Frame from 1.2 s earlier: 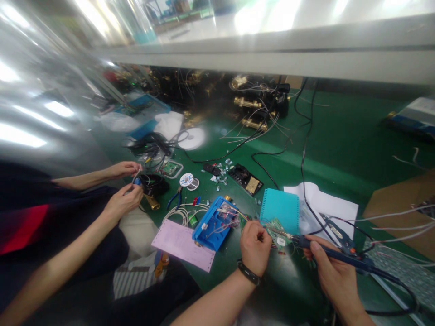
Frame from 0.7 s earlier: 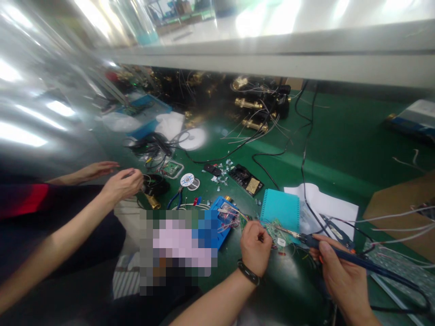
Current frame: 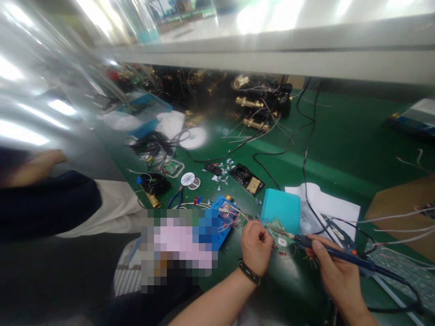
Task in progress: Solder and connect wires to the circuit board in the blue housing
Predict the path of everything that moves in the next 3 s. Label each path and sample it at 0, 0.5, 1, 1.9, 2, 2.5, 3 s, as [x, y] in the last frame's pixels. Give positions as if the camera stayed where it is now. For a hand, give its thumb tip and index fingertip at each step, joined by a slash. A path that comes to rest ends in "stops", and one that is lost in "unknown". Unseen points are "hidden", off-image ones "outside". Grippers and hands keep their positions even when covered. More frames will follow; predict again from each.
blue soldering iron: [333, 252] [333, 251] [337, 253] [256, 178] [256, 181] [256, 175] [256, 175]
right hand: [313, 242]/[309, 237] [313, 243]/[309, 237] [321, 244]/[317, 236] [245, 177]/[246, 181] [245, 181]/[246, 182] [299, 271]/[292, 267] [277, 274]/[274, 270]

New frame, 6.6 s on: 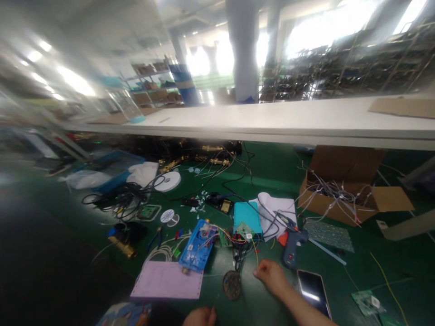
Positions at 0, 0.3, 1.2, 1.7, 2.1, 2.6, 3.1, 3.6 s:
small green circuit board with yellow wire: [245, 232] [245, 232] [233, 239] [197, 260] [196, 258] [211, 278] [233, 262] [209, 277]
main green circuit board with wires: [225, 238] [225, 238] [220, 244] [217, 248] [219, 248] [219, 245] [221, 242] [214, 249]
right hand: [256, 270]/[260, 274] [256, 271]/[260, 274] [254, 278]/[258, 282] [225, 316]/[232, 316] [224, 261]/[223, 251] [217, 274]/[217, 282] [230, 252]/[232, 254] [280, 239]/[276, 232]

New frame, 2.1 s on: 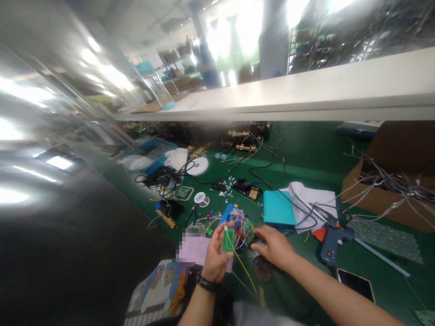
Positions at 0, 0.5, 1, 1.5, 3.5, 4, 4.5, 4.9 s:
small green circuit board with yellow wire: [228, 239] [243, 258] [268, 248] [242, 258] hidden [270, 253] stops
green battery pack with lead and white plug: [209, 231] [209, 231] [209, 231] [209, 231] [209, 231] [204, 202] [308, 247] [289, 228]
left hand: [234, 253]/[226, 223] [228, 276]/[222, 248] [204, 250]/[204, 239] [229, 241]/[233, 228] [200, 229]/[200, 230] [201, 199]/[202, 197] [305, 248]/[300, 238] [291, 233]/[291, 223]
right hand: [256, 246]/[254, 236] [251, 258]/[250, 265] [269, 242]/[270, 244] [331, 238]/[326, 229] unknown

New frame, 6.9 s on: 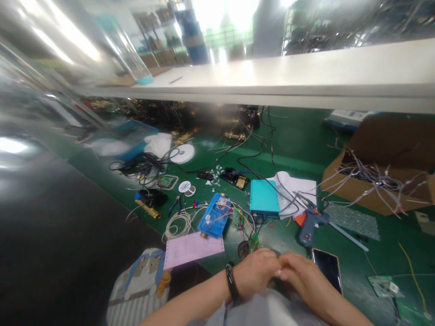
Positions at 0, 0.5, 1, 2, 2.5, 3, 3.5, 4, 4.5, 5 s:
small green circuit board with yellow wire: [254, 243] [254, 243] [254, 240] [223, 251] [201, 250] [208, 255] [214, 252] [220, 250] stops
main green circuit board with wires: [238, 218] [238, 218] [238, 218] [228, 229] stops
left hand: [281, 278]/[277, 280] [244, 222]/[241, 211] [250, 240]/[247, 243] [214, 245]/[212, 249] [190, 246]/[189, 250] [197, 250]/[198, 255] [202, 260]/[208, 252] [229, 283]/[225, 285] [223, 249]/[227, 250] [228, 247]/[232, 248]
right hand: [281, 270]/[282, 277] [291, 237]/[287, 248] [283, 236]/[281, 247] [261, 231]/[255, 228] [234, 219]/[234, 214] [234, 225]/[236, 227] [254, 235]/[251, 240] [250, 229]/[251, 225] [245, 235]/[243, 233] [234, 244]/[233, 248]

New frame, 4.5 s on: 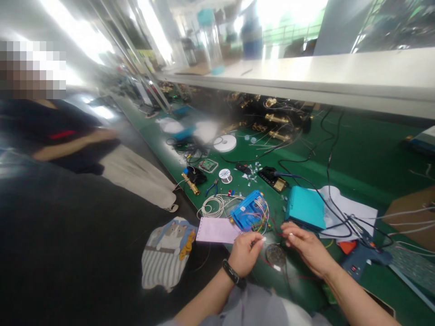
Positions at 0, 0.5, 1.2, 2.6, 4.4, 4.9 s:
left hand: [263, 241]/[265, 244] [267, 241]/[269, 244] [269, 243]/[269, 246] [226, 234]/[229, 229] [213, 281]/[216, 272] [245, 210]/[242, 203]
right hand: [289, 236]/[285, 234] [276, 241]/[273, 244] [274, 242]/[276, 248] [337, 273]/[333, 266] unknown

